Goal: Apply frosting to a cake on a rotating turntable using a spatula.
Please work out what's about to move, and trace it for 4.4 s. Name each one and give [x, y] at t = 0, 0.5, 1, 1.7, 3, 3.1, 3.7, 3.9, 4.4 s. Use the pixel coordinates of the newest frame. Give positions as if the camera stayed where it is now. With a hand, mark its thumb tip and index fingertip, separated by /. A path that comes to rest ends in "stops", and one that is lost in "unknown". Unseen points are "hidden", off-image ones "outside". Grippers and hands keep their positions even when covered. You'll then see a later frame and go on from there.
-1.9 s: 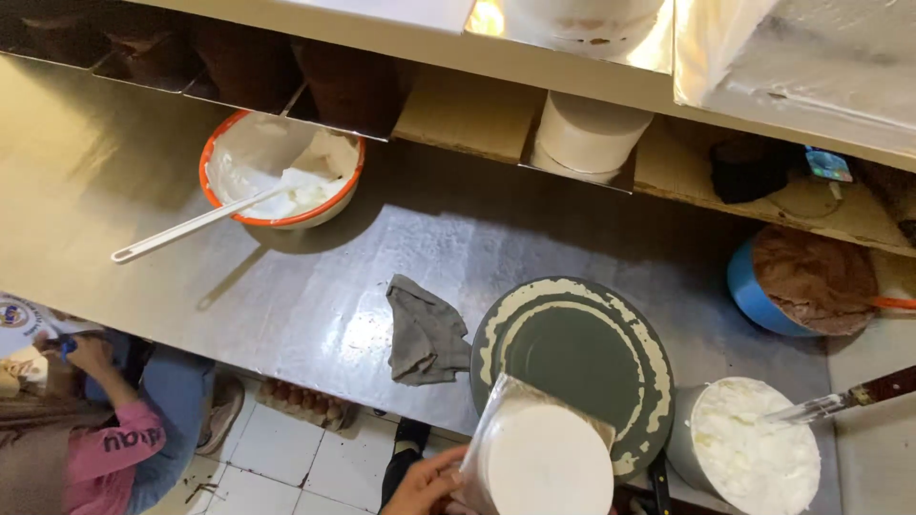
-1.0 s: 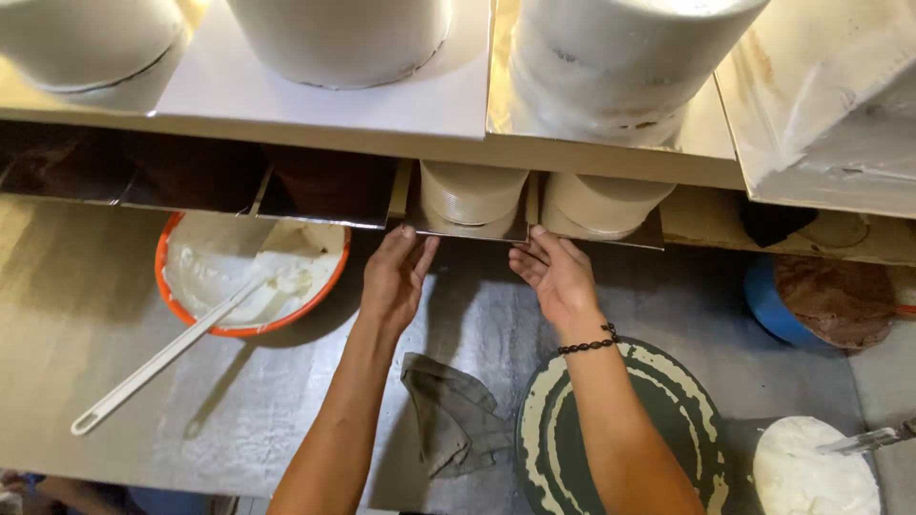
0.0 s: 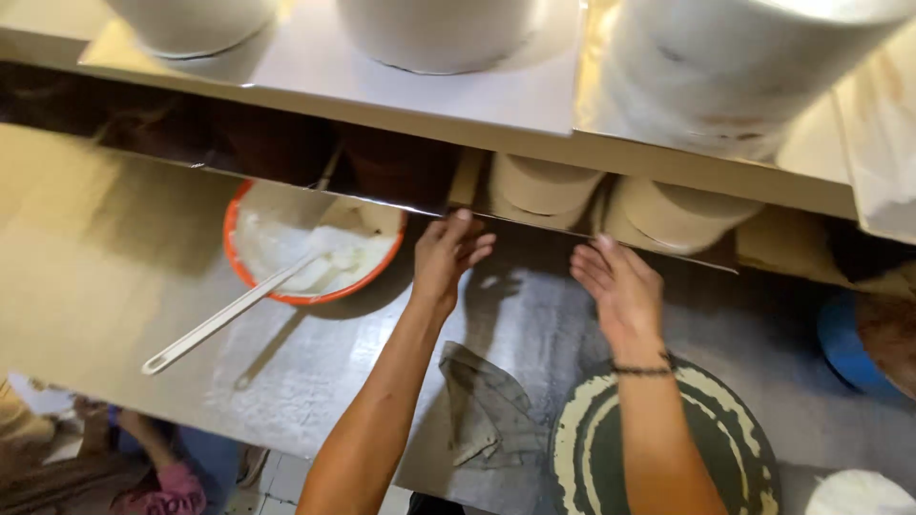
chocolate cake on foil board: [396, 169] [367, 193] [585, 483] [685, 490] stops
left hand: [458, 213]/[457, 218] [367, 265]/[352, 240] [516, 511]/[516, 448] outside outside outside outside outside outside
right hand: [606, 239]/[601, 245] [619, 371]/[603, 354] outside/[646, 498] outside outside outside outside outside outside

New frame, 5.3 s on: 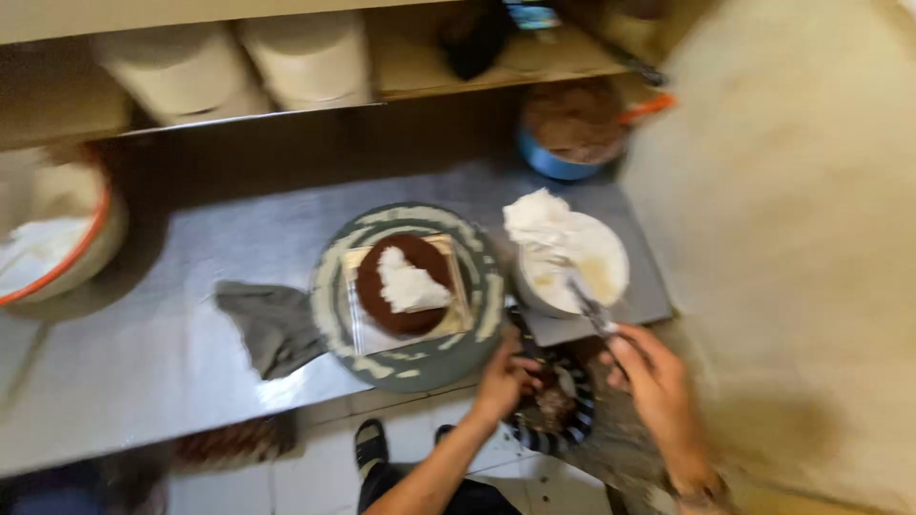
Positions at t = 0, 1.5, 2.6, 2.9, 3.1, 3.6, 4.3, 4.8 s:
wooden-handled spatula: [601, 322] [657, 296] stops
black-handled spatula: [518, 322] hidden [516, 308] [519, 294] [535, 305] [501, 315] [465, 314] [463, 336]
left hand: [524, 377]/[512, 332] [295, 349]/[282, 356] [356, 247]/[358, 246] [345, 254]/[327, 233] [347, 320]/[323, 303] [365, 342]/[313, 326] [379, 353]/[359, 349] [392, 370]/[387, 366]
right hand: [616, 349]/[607, 330] [515, 332]/[520, 306] [478, 342]/[485, 337] [502, 343]/[516, 326] [549, 352]/[546, 313] [539, 347]/[517, 310] [524, 359]/[498, 327] [526, 388]/[493, 355]

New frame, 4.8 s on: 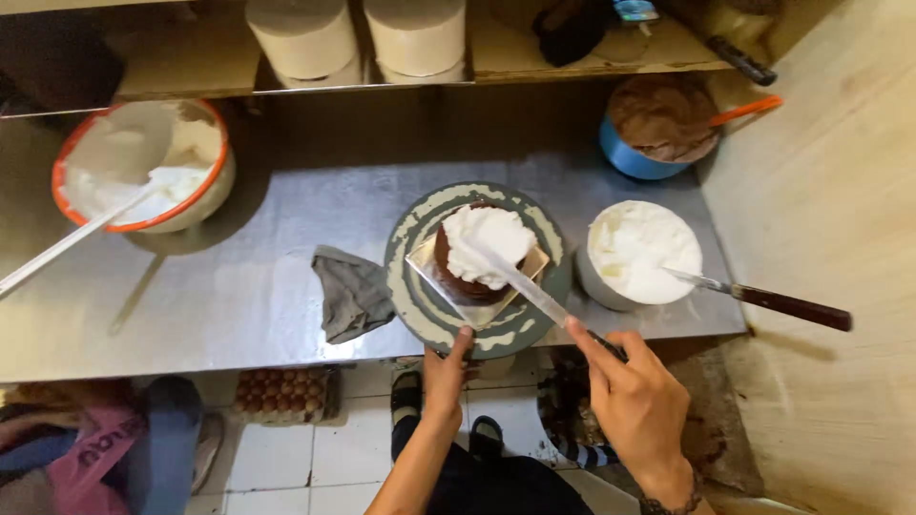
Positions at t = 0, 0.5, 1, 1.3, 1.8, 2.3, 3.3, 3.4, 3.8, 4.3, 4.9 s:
black-handled spatula: [541, 298] [562, 294] [540, 303] [533, 310] [535, 311] [538, 313] [537, 307] [554, 293] [546, 306] [550, 312] [557, 301]
left hand: [461, 331]/[455, 330] [422, 317]/[411, 303] [419, 326]/[398, 307] [443, 343]/[436, 330] [418, 329]/[399, 307] [422, 331]/[402, 312] [414, 324]/[412, 309] [430, 338]/[429, 325] [409, 323]/[408, 311] [443, 348]/[447, 343] [466, 357]/[473, 352]
right hand: [600, 360]/[570, 320] [603, 350]/[589, 311] [586, 366]/[571, 322] [587, 371]/[572, 331] [599, 361]/[586, 319] [603, 363]/[566, 326] [589, 374]/[571, 332] [597, 367]/[583, 326] [604, 365]/[572, 330] [608, 385]/[584, 340] [601, 373]/[589, 331]

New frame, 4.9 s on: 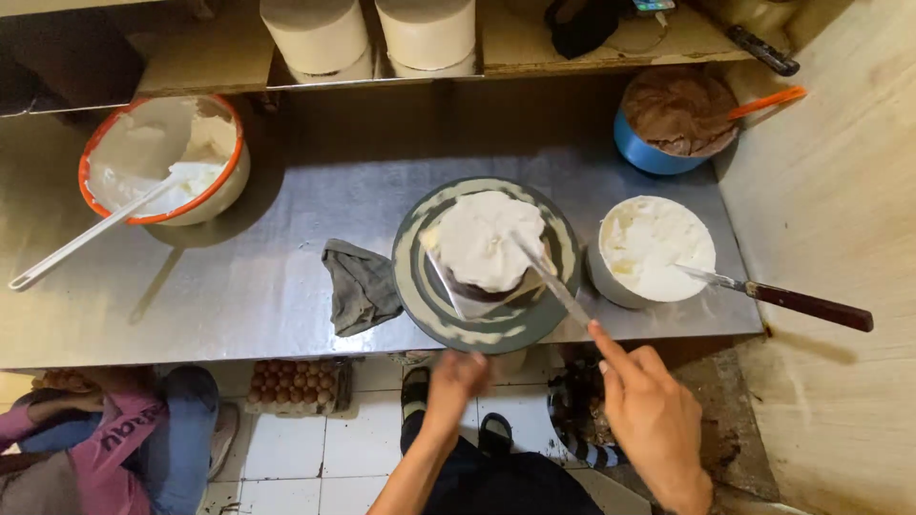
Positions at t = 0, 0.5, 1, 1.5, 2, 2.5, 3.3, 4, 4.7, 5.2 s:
wooden-handled spatula: [764, 292] [764, 292] [764, 292] [764, 292] [764, 292] [764, 292] [764, 292] [764, 292] [786, 206] [726, 166]
black-handled spatula: [565, 298] [552, 302] [549, 306] [542, 307] [541, 307] [535, 307] [524, 317] [696, 363] outside [789, 394]
left hand: [473, 353]/[480, 348] [482, 358]/[494, 367] [450, 337]/[459, 345] [485, 361]/[498, 368] [448, 337]/[463, 350] [454, 349]/[467, 357] [472, 366]/[474, 347] [511, 389]/[521, 378] [833, 209]/[873, 187] [755, 148]/[759, 103]
right hand: [610, 370]/[597, 328] [593, 377]/[580, 334] [585, 380]/[573, 335] [577, 381]/[566, 336] [572, 382]/[561, 336] [568, 384]/[558, 335] [551, 389]/[543, 340] [716, 447]/[717, 401] outside [835, 488]/[845, 470]

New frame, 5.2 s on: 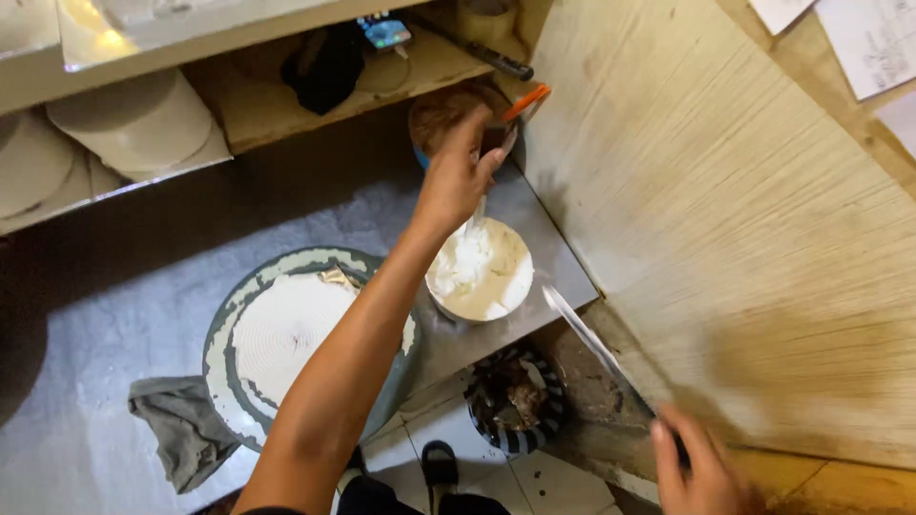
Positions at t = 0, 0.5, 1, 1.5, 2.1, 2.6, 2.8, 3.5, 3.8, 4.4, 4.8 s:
worn green cake turntable: [308, 351] [308, 351] [308, 351] [308, 351] [307, 356] [295, 370] [295, 367] [291, 362] [303, 353] [294, 352] [290, 353]
black-handled spatula: [608, 360] [553, 274] [583, 288] [563, 317] [454, 276] [156, 384] [199, 399] [230, 386] [152, 362] [170, 398] [241, 385]
left hand: [495, 159]/[483, 115] [480, 354]/[466, 326] [476, 361]/[454, 322] [485, 356]/[452, 317] [368, 437]/[388, 433] [312, 455]/[314, 420] [302, 449]/[301, 415] [318, 441]/[320, 410] [338, 434]/[347, 409] [336, 435]/[346, 409] [334, 435]/[339, 406]
right hand: [659, 436]/[662, 414] [564, 278]/[567, 275] [622, 297]/[594, 275] [586, 319]/[577, 316] [500, 279]/[472, 264] [149, 386]/[161, 350] [208, 374]/[199, 355] [237, 352]/[216, 339] [156, 334]/[143, 324] [177, 369]/[165, 355] [250, 355]/[234, 341]

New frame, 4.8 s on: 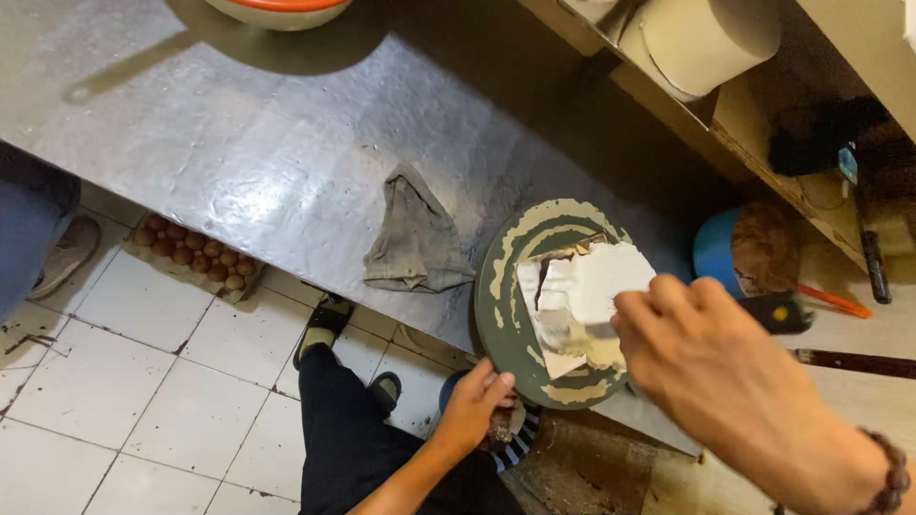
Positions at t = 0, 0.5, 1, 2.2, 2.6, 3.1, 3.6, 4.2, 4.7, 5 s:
worn green cake turntable: [563, 303] [563, 306] [563, 305] [540, 316] [543, 310] [557, 309] [563, 302] [556, 294] [559, 299] [557, 304]
black-handled spatula: [608, 329] [606, 325] [624, 284] [744, 481] [732, 494] [719, 387] [618, 317] [592, 292] [595, 293] [602, 266]
left hand: [508, 381]/[518, 361] [502, 368]/[510, 351] [512, 369]/[507, 343] [468, 361]/[474, 344] [484, 370]/[484, 349] [488, 359]/[489, 333] [496, 362]/[497, 336] [504, 371]/[512, 346] [507, 368]/[512, 347] [514, 373]/[519, 351]
right hand: [671, 338]/[663, 310] [668, 332]/[658, 309] [660, 288]/[643, 261] [770, 498]/[747, 481] outside/[735, 500] [822, 433]/[776, 392] [713, 339]/[646, 299] [646, 308]/[633, 275] [648, 306]/[648, 281] [664, 268]/[646, 244]

